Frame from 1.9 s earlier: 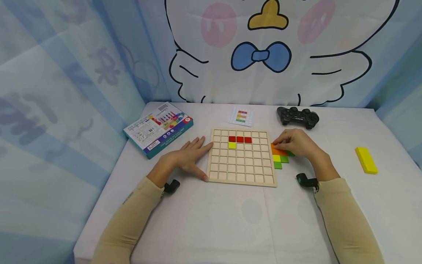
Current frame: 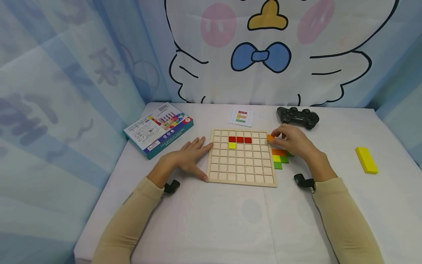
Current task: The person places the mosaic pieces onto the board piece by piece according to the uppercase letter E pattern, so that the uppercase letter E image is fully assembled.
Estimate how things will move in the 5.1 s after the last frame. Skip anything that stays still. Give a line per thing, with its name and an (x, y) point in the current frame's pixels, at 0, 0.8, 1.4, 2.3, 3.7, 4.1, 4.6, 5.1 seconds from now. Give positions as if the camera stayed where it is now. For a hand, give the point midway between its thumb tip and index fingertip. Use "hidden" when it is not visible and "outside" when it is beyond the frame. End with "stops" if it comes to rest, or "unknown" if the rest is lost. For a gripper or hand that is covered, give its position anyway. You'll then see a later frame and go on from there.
orange square tile: (270, 138) (254, 139) (244, 139) (233, 149) (232, 152) stops
right hand: (272, 139) (255, 140) (246, 140) (234, 150) (233, 154) (234, 154) (236, 146) (249, 139)

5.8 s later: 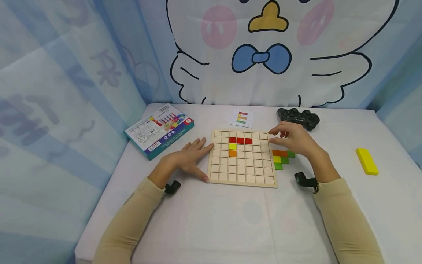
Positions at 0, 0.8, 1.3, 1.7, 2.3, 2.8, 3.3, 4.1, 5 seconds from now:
orange square tile: (276, 153) (276, 153) (276, 153) (275, 151) (275, 148) (275, 147) (276, 147) (262, 141) (246, 146)
right hand: (270, 138) (275, 149) (276, 152) (275, 151) (275, 149) (275, 148) (276, 147) (264, 143) (247, 147)

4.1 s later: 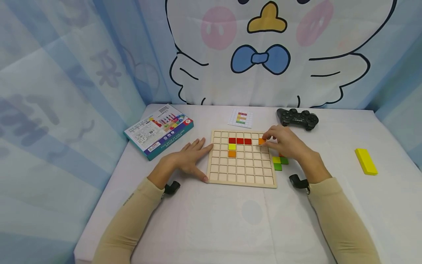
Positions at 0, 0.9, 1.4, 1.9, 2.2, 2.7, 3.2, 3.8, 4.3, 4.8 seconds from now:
orange square tile: (262, 142) (245, 146) (241, 147) (240, 153) stops
right hand: (263, 143) (246, 148) (243, 149) (241, 153) (241, 154) (241, 154) (241, 155) (243, 149) (255, 143) (266, 140)

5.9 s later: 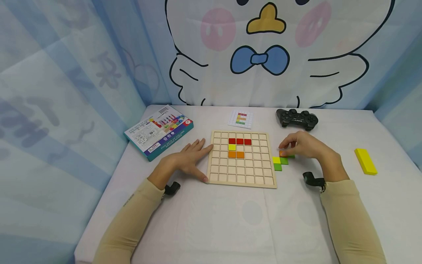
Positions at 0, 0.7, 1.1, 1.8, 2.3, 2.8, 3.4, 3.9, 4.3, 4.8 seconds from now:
orange square tile: (282, 154) (281, 152) (281, 152) (278, 145) (270, 142) (264, 141) (256, 145) (252, 151) (250, 154) (249, 156)
right hand: (280, 152) (279, 152) (279, 152) (278, 144) (271, 141) (265, 142) (258, 145) (253, 151) (252, 155) (252, 157)

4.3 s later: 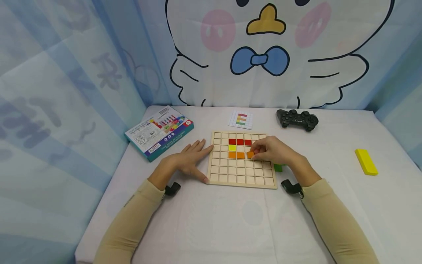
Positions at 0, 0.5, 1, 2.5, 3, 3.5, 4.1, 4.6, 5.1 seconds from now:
right hand: (252, 156) (252, 157) (252, 158) (264, 145) (271, 145) (275, 154) (276, 159) (275, 157) (275, 154)

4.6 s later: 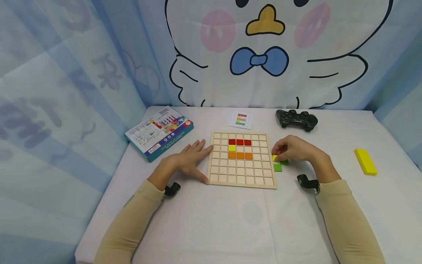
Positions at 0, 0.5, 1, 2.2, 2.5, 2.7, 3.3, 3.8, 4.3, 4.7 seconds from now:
yellow square tile: (275, 158) (275, 154) (270, 145) (256, 143) (251, 145) (247, 144) (237, 146) (235, 152) (234, 160) (233, 162)
right hand: (274, 157) (275, 154) (270, 145) (259, 145) (253, 147) (249, 146) (240, 148) (238, 154) (237, 161) (235, 164)

